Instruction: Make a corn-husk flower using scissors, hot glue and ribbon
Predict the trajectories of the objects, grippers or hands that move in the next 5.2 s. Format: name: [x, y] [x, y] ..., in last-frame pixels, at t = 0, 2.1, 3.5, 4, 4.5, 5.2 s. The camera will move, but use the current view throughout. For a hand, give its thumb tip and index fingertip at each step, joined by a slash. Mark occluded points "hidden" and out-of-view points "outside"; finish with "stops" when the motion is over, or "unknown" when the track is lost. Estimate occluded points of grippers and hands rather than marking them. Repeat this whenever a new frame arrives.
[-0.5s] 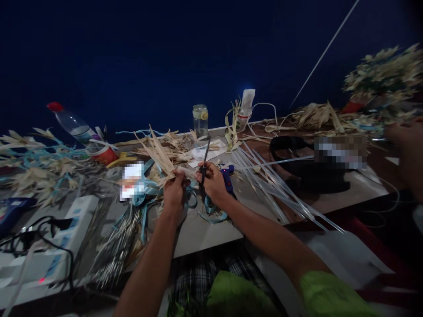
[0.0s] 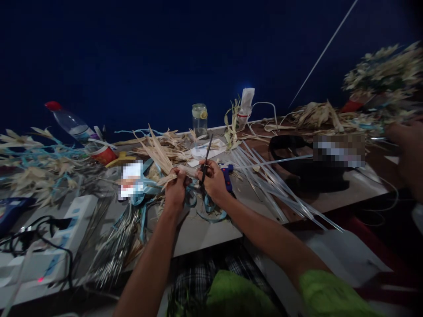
black-handled scissors: [206, 165] [196, 184] [195, 184] [199, 185] [192, 175] [190, 185]
corn-husk flower: [178, 174] [167, 174] [166, 174] [162, 172] [168, 174] [172, 175]
right hand: [196, 173]/[201, 164] [196, 196]/[196, 191] [194, 195]/[195, 191] [197, 193]/[196, 189] [196, 187]/[198, 169] [195, 184]/[192, 175]

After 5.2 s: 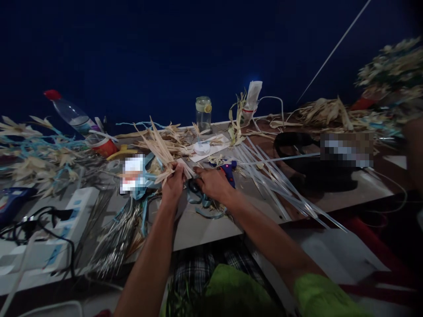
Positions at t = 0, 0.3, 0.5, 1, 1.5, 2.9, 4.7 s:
black-handled scissors: [192, 180] [193, 182] [193, 182] [193, 182] [193, 182] [195, 177] [193, 170]
right hand: [196, 179]/[194, 170] [198, 174]/[197, 171] [199, 175]/[198, 175] [195, 168]/[200, 172] [195, 169]/[194, 172] [198, 182]/[200, 173] [191, 179]/[189, 171]

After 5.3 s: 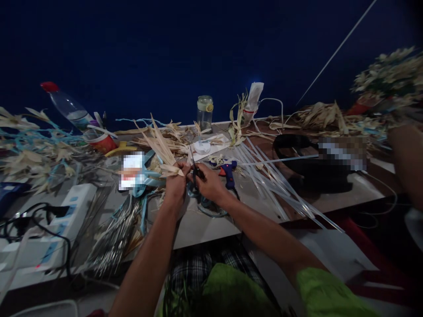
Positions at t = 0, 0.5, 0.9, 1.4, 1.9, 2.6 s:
black-handled scissors: [195, 168] [195, 169] [215, 153] [217, 153] [205, 162] [198, 171]
corn-husk flower: [174, 169] [174, 170] [175, 170] [177, 169] [163, 169] [162, 170]
right hand: [192, 176]/[190, 171] [195, 177]/[191, 173] [203, 161]/[209, 152] [206, 161]/[212, 151] [199, 172]/[200, 164] [196, 182]/[198, 181]

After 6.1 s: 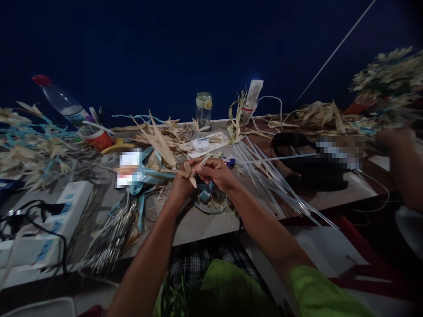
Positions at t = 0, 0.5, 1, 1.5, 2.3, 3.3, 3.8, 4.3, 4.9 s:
corn-husk flower: [191, 172] [193, 170] [200, 164] [199, 164] [200, 165] [196, 164] [190, 162] [187, 163] [185, 161]
left hand: [201, 170]/[201, 165] [204, 174]/[207, 168] [202, 171]/[202, 173] [198, 171]/[196, 175] [199, 170]/[198, 169] [197, 171]/[193, 171] [193, 170]/[187, 170] [188, 170]/[183, 170] [186, 169]/[181, 169]
right hand: [198, 168]/[194, 172] [198, 166]/[195, 168] [206, 159]/[203, 161] [208, 157]/[207, 161] [204, 162]/[206, 167] [206, 158]/[206, 163] [215, 158]/[215, 157] unknown

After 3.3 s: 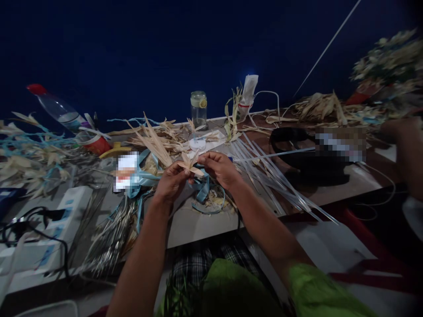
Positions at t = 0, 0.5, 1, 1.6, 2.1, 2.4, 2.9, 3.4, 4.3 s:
corn-husk flower: [190, 165] [184, 163] [181, 165] [179, 163] [178, 159] [179, 159] [183, 162] stops
left hand: [191, 172]/[188, 172] [187, 172]/[182, 171] [182, 172]/[178, 171] stops
right hand: [199, 159]/[201, 163] [210, 157]/[211, 157] unknown

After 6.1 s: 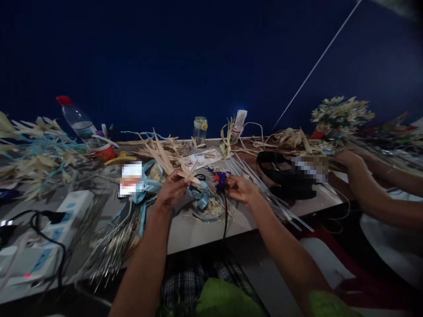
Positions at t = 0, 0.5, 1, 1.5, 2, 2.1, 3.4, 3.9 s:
left hand: [190, 180]/[185, 179] [192, 181]/[188, 181] [193, 179]/[190, 178] [195, 180]/[190, 179] [195, 179]/[189, 179] [195, 179]/[190, 179] [186, 172]/[182, 173] [189, 173]/[184, 172]
right hand: [225, 175]/[221, 179] [198, 179]/[193, 177] [197, 179]/[193, 178] [198, 179]/[193, 177] [197, 180]/[193, 177] [197, 180]/[193, 177] [196, 178]/[193, 165] [196, 177]/[193, 171]

